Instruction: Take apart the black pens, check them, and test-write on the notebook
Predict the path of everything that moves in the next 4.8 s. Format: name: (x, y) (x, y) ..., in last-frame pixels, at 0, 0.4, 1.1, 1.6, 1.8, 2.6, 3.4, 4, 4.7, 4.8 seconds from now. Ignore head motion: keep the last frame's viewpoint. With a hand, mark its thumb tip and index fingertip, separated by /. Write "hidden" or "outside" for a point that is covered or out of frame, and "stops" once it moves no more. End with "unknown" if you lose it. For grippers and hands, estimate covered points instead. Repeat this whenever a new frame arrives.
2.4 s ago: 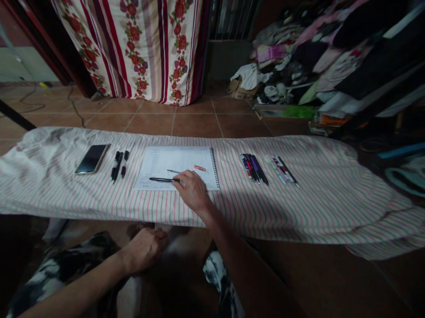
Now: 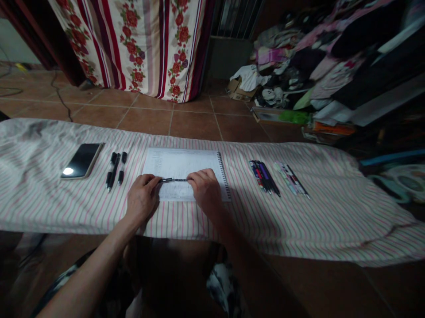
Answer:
black pen barrel: (160, 181) (160, 181) (161, 181) (164, 183) (164, 183) (168, 184) (175, 176) (171, 177) (160, 175) (161, 175)
left hand: (158, 184)/(162, 178) (158, 184)/(162, 178) (160, 184)/(163, 179) (162, 186)/(166, 179) (162, 187)/(166, 180) (166, 188)/(171, 182) (168, 183)/(168, 173) (172, 176)/(170, 183) (156, 175)/(159, 176) (157, 175)/(159, 176)
right hand: (188, 179)/(187, 182) (188, 180)/(187, 182) (186, 181)/(185, 183) (183, 183)/(181, 184) (184, 183)/(181, 182) (183, 183)/(178, 183) (181, 181)/(175, 169) (179, 183)/(172, 174) (177, 180)/(174, 178) (176, 181)/(174, 180)

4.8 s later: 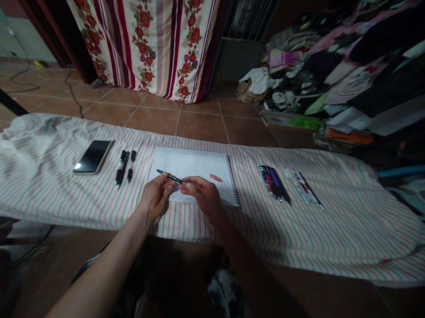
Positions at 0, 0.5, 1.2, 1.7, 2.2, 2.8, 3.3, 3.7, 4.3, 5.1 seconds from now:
black pen barrel: (170, 176) (170, 175) (176, 175) (182, 175) (188, 175) (186, 175) (182, 176) (178, 177) (172, 178) (174, 179)
rose-gold pen cap: (216, 178) (216, 178) (216, 178) (216, 178) (216, 178) (216, 178) (216, 178) (216, 178) (210, 178) (192, 183)
left hand: (166, 176)/(168, 176) (172, 172)/(170, 177) (180, 175)/(178, 180) (186, 181)/(185, 181) (186, 184)/(187, 185) (185, 184)/(186, 183) (185, 183)/(184, 182) (184, 182)/(180, 186) (179, 179)/(173, 184) (180, 179)/(174, 184)
right hand: (185, 182)/(183, 182) (186, 187)/(183, 185) (184, 187)/(182, 188) (196, 185)/(188, 178) (186, 177)/(183, 176) (186, 177)/(181, 175) (208, 174)/(203, 166) (216, 178)/(215, 175) (208, 179)/(207, 178) (190, 183)/(190, 183)

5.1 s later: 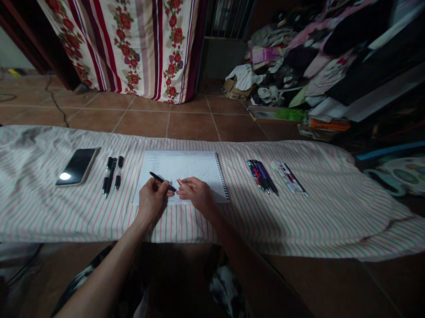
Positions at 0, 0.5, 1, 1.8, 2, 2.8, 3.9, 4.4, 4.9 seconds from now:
rose-gold pen cap: (181, 184) (183, 182) (183, 174) (184, 182) (184, 182) (183, 182) (185, 183) (185, 185) (184, 188)
left hand: (169, 181)/(164, 186) (167, 178)/(162, 184) (164, 175)/(166, 180) (159, 175)/(159, 179) (160, 175)/(160, 180) (162, 175)/(162, 180) (167, 178)/(166, 179) (170, 180)/(169, 183) (172, 181)/(170, 183)
right hand: (179, 184)/(180, 184) (180, 178)/(181, 182) (183, 173)/(181, 174) (184, 185)/(183, 182) (184, 185)/(183, 182) (183, 185)/(182, 182) (182, 186)/(182, 181) (186, 186)/(178, 177) (184, 188)/(178, 176)

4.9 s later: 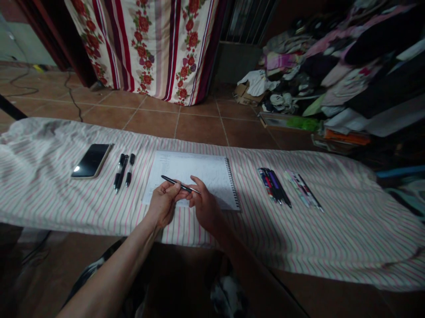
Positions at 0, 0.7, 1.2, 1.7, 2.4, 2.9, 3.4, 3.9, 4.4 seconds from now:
black pen barrel: (177, 184) (177, 180) (175, 181) (178, 188) (175, 209) (178, 221) (178, 221) (175, 217) (178, 226)
rose-gold pen cap: (195, 191) (195, 188) (192, 190) (199, 195) (194, 209) (193, 211) (192, 213) (192, 215) hidden
left hand: (183, 183)/(181, 184) (185, 182)/(181, 180) (182, 182)/(180, 183) (181, 192)/(183, 188) (179, 213)/(179, 222) (174, 223)/(179, 218) (173, 226)/(178, 218) (175, 219)/(180, 216) (176, 229)/(183, 222)
right hand: (195, 191)/(189, 178) (194, 190)/(190, 190) (190, 192)/(185, 191) (197, 197)/(190, 199) (194, 212)/(186, 210) (187, 226)/(191, 238) (185, 220)/(185, 227) (191, 220)/(185, 222) (188, 215)/(189, 238)

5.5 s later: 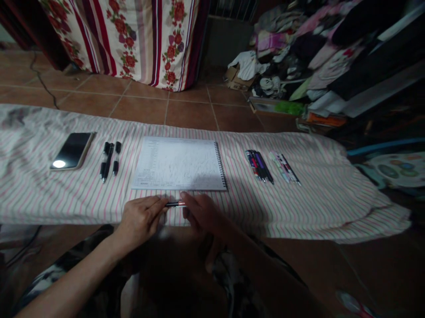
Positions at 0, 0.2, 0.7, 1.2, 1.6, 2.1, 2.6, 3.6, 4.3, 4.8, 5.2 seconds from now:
black pen barrel: (168, 205) (168, 203) (165, 202) (166, 197) (164, 194) (176, 185) (185, 169) (180, 168) (165, 174) (179, 156) (176, 154)
rose-gold pen cap: (183, 204) (182, 200) (180, 199) (180, 195) (181, 186) (198, 166) (207, 158) (202, 161) (186, 169) (200, 158) (194, 155)
left hand: (163, 209)/(171, 201) (168, 206)/(173, 202) (164, 205)/(169, 200) (163, 202)/(167, 195) (166, 198)/(169, 193) (145, 171)/(158, 169) (151, 176)/(155, 175) (173, 204)/(180, 193) (161, 208)/(166, 195) (159, 189)/(163, 181) (164, 175)/(168, 171)
right hand: (181, 192)/(183, 219) (180, 192)/(180, 194) (181, 198)/(183, 204) (182, 194)/(181, 201) (180, 189)/(176, 193) (190, 170)/(185, 175) (201, 156)/(197, 162) (170, 168)/(173, 170) (154, 177)/(154, 178) (170, 155)/(171, 153) (168, 152)/(167, 153)

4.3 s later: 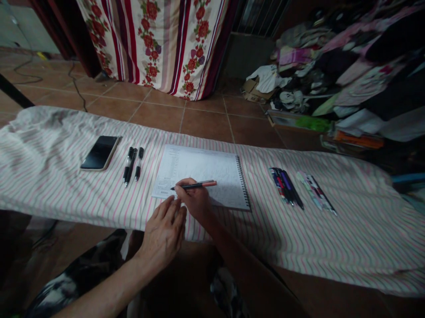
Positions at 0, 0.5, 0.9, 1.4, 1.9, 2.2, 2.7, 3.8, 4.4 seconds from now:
black pen barrel: (187, 186) (204, 169) (199, 166) (193, 167) (198, 166) (204, 165) (221, 166) (317, 190) (315, 199)
rose-gold pen cap: (210, 184) (226, 174) (218, 169) (209, 169) (215, 172) (226, 173) (247, 170) (356, 196) (327, 184)
left hand: (181, 222)/(187, 208) (181, 202)/(184, 193) (186, 187)/(189, 183) (185, 186)/(189, 182) (186, 187)/(189, 183) (186, 186)/(189, 183) (187, 187)/(189, 181) (190, 190)/(189, 181) (191, 189)/(188, 181)
right hand: (177, 188)/(176, 189) (195, 167)/(195, 165) (191, 163)/(190, 164) (187, 165)/(184, 166) (191, 163)/(189, 164) (197, 162)/(195, 161) (214, 162)/(214, 163) (308, 186)/(302, 178) (310, 201)/(322, 192)

